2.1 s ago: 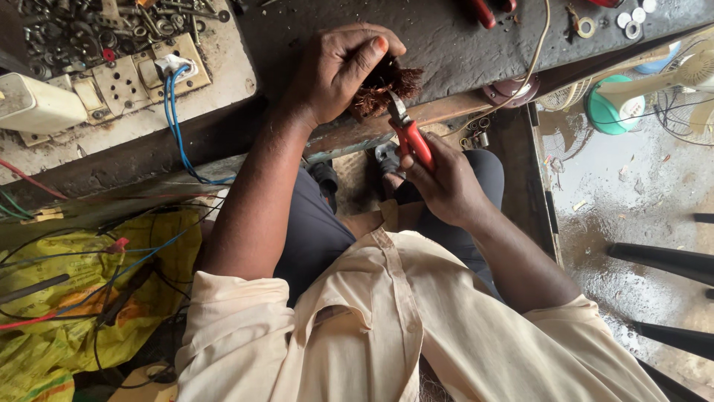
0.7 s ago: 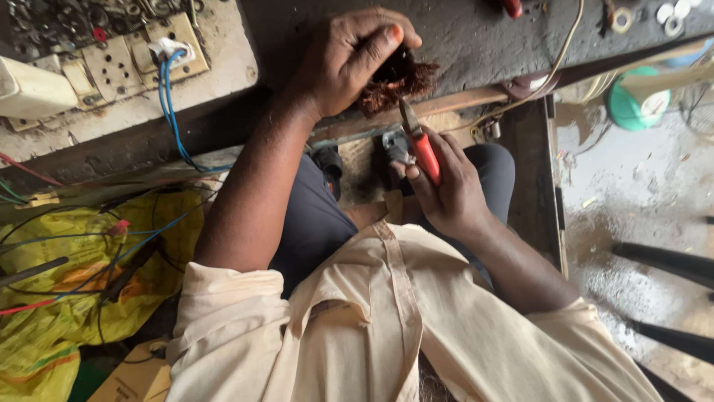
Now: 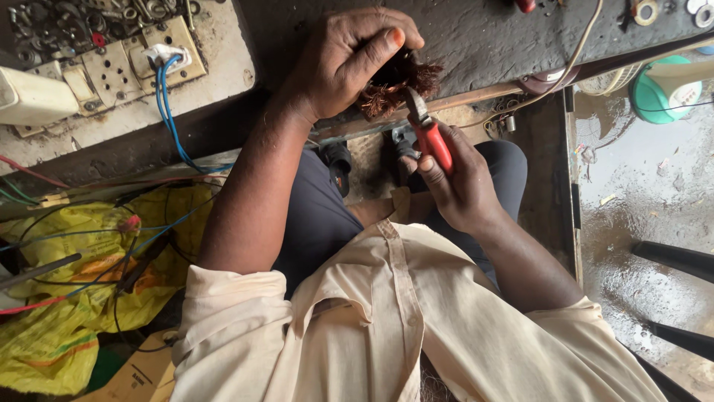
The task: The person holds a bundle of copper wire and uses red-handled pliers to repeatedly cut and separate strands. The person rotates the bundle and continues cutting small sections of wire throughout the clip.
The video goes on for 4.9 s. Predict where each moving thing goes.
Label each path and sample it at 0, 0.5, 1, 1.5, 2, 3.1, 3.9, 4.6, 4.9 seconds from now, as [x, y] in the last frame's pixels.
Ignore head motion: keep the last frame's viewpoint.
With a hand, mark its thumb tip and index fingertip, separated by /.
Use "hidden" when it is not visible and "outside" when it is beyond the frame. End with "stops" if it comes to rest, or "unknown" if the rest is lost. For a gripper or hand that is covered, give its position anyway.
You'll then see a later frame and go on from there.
motor stator with copper wire bundle: [397, 80] [396, 79] [398, 71] [373, 105] [373, 105] [395, 68] [385, 70] [390, 69] [391, 78]
red-handled cutting pliers: [428, 130] [436, 120] [408, 170] [409, 188] [414, 188] [414, 132] [414, 126] [416, 122] [416, 129]
left hand: [397, 34]/[415, 44] [399, 33]/[415, 45] [394, 29]/[417, 24] [462, 233]/[461, 178] [434, 251]/[424, 184] [391, 93]/[366, 48] [389, 98]/[375, 72] [391, 102]/[377, 75] [400, 126]/[377, 58]
right hand: [417, 160]/[426, 121] [433, 153]/[426, 116] [405, 195]/[407, 163] [411, 218]/[408, 192] [412, 224]/[407, 199] [416, 172]/[418, 132] [412, 166]/[415, 120] [410, 158]/[411, 135] [407, 162]/[410, 140]

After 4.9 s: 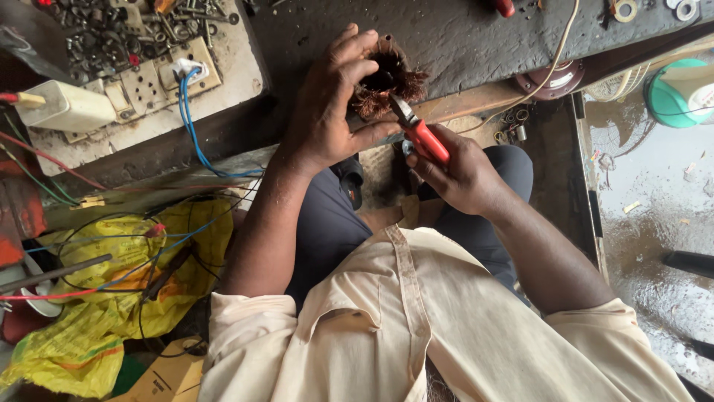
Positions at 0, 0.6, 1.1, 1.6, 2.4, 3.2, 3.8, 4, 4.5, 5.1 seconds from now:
red-handled cutting pliers: [417, 130] [422, 133] [425, 134] [422, 136] [419, 128] [421, 130] [409, 170] [419, 177] [434, 161] [426, 142]
left hand: [400, 125]/[375, 63] [403, 125]/[369, 44] [406, 112]/[371, 43] [406, 113]/[371, 46] [399, 111]/[374, 84] [404, 122]/[367, 90] [402, 126]/[365, 96] [405, 127]/[369, 92] [414, 125]/[380, 87] [407, 122]/[388, 90]
right hand: [411, 160]/[413, 140] [410, 161]/[412, 143] [417, 163]/[408, 133] [418, 157]/[411, 129] [406, 162]/[408, 138] [413, 161]/[407, 141] [409, 181]/[401, 163] [418, 189]/[408, 154] [431, 191]/[432, 166] [421, 175]/[423, 143]

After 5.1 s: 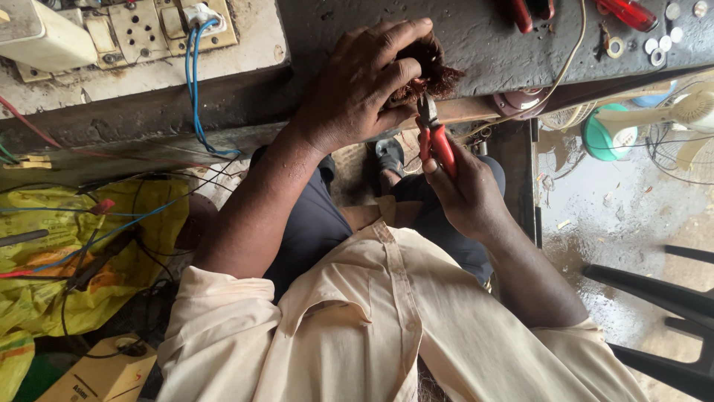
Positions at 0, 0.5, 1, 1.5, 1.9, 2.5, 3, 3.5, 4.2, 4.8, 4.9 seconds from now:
motor stator with copper wire bundle: [425, 67] [427, 67] [427, 68] [428, 70] [429, 73] [425, 67] [423, 68] [423, 66] [422, 61] [421, 79] [423, 84]
red-handled cutting pliers: [434, 134] [437, 130] [436, 130] [439, 130] [435, 131] [424, 130] [424, 126] [420, 127] [417, 131] [415, 133] [415, 138]
left hand: [420, 111]/[411, 74] [422, 111]/[409, 78] [421, 114]/[411, 78] [420, 113]/[410, 80] [417, 114]/[412, 75] [416, 75]/[413, 51] [402, 54]/[421, 50] [419, 34]/[439, 44] [419, 6]/[437, 38] [421, 28]/[437, 47] [420, 29]/[436, 51]
right hand: [427, 165]/[430, 135] [432, 162]/[430, 149] [430, 160]/[430, 145] [429, 157]/[427, 146] [417, 159]/[419, 144] [409, 159]/[411, 135] [406, 157]/[413, 136] [406, 156]/[413, 137] [418, 158]/[413, 133] [414, 153]/[413, 127] [411, 152]/[412, 131]

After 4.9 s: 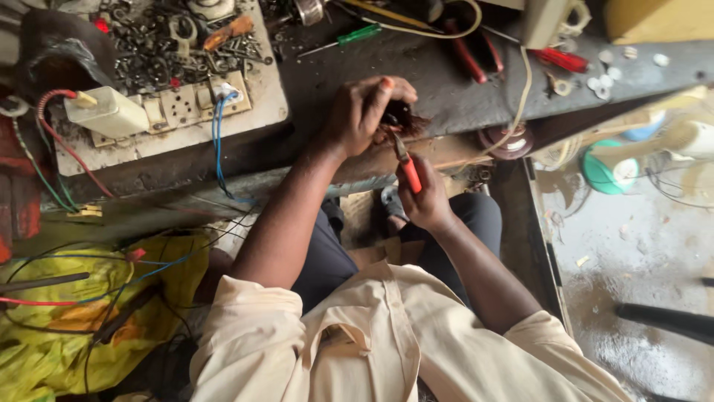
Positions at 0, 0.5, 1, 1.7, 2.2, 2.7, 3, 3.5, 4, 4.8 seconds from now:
motor stator with copper wire bundle: [399, 117] [393, 114] [390, 113] [392, 109] [392, 106] [391, 107] [388, 103] [375, 118] [376, 115] [383, 107]
red-handled cutting pliers: [407, 165] [406, 152] [408, 152] [404, 155] [397, 163] [425, 190] [453, 165] [410, 117] [411, 114] [418, 99]
left hand: [387, 77]/[408, 92] [380, 74]/[401, 86] [379, 77]/[398, 87] [380, 72]/[400, 88] [382, 73]/[401, 89] [376, 78]/[397, 85] [374, 120]/[381, 90] [387, 141]/[382, 107] [383, 138]/[385, 109] [396, 131]/[379, 112]
right hand: [406, 177]/[403, 159] [401, 179]/[396, 167] [399, 176]/[394, 174] [390, 176]/[386, 166] [389, 176]/[387, 160] [412, 202]/[416, 188] [422, 175]/[445, 149] [399, 125]/[426, 95] [397, 120]/[421, 91] [405, 107]/[421, 83]

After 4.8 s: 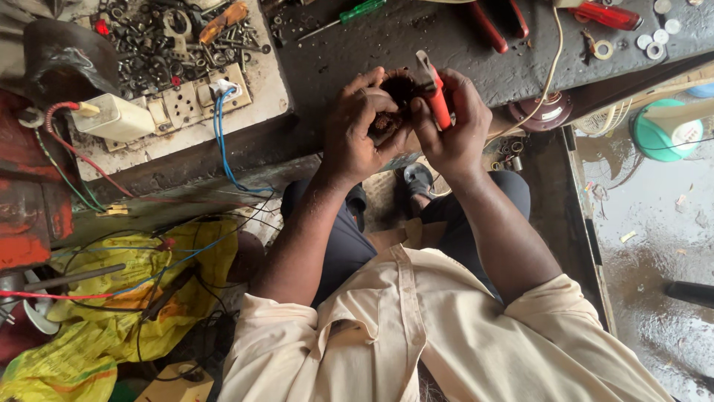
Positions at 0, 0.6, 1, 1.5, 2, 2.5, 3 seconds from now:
red-handled cutting pliers: [434, 90] [437, 85] [434, 84] [422, 79] [431, 73] [463, 117] [424, 189]
left hand: [411, 126]/[392, 107] [398, 120]/[383, 96] [394, 120]/[383, 91] [391, 117]/[377, 84] [394, 119]/[385, 86] [398, 119]/[391, 98] [396, 124]/[399, 101]
right hand: [419, 100]/[436, 73] [415, 104]/[435, 77] [416, 101]/[435, 74] [395, 109]/[424, 76] [412, 96]/[434, 73] [436, 138]/[451, 116] [425, 224]/[416, 204]

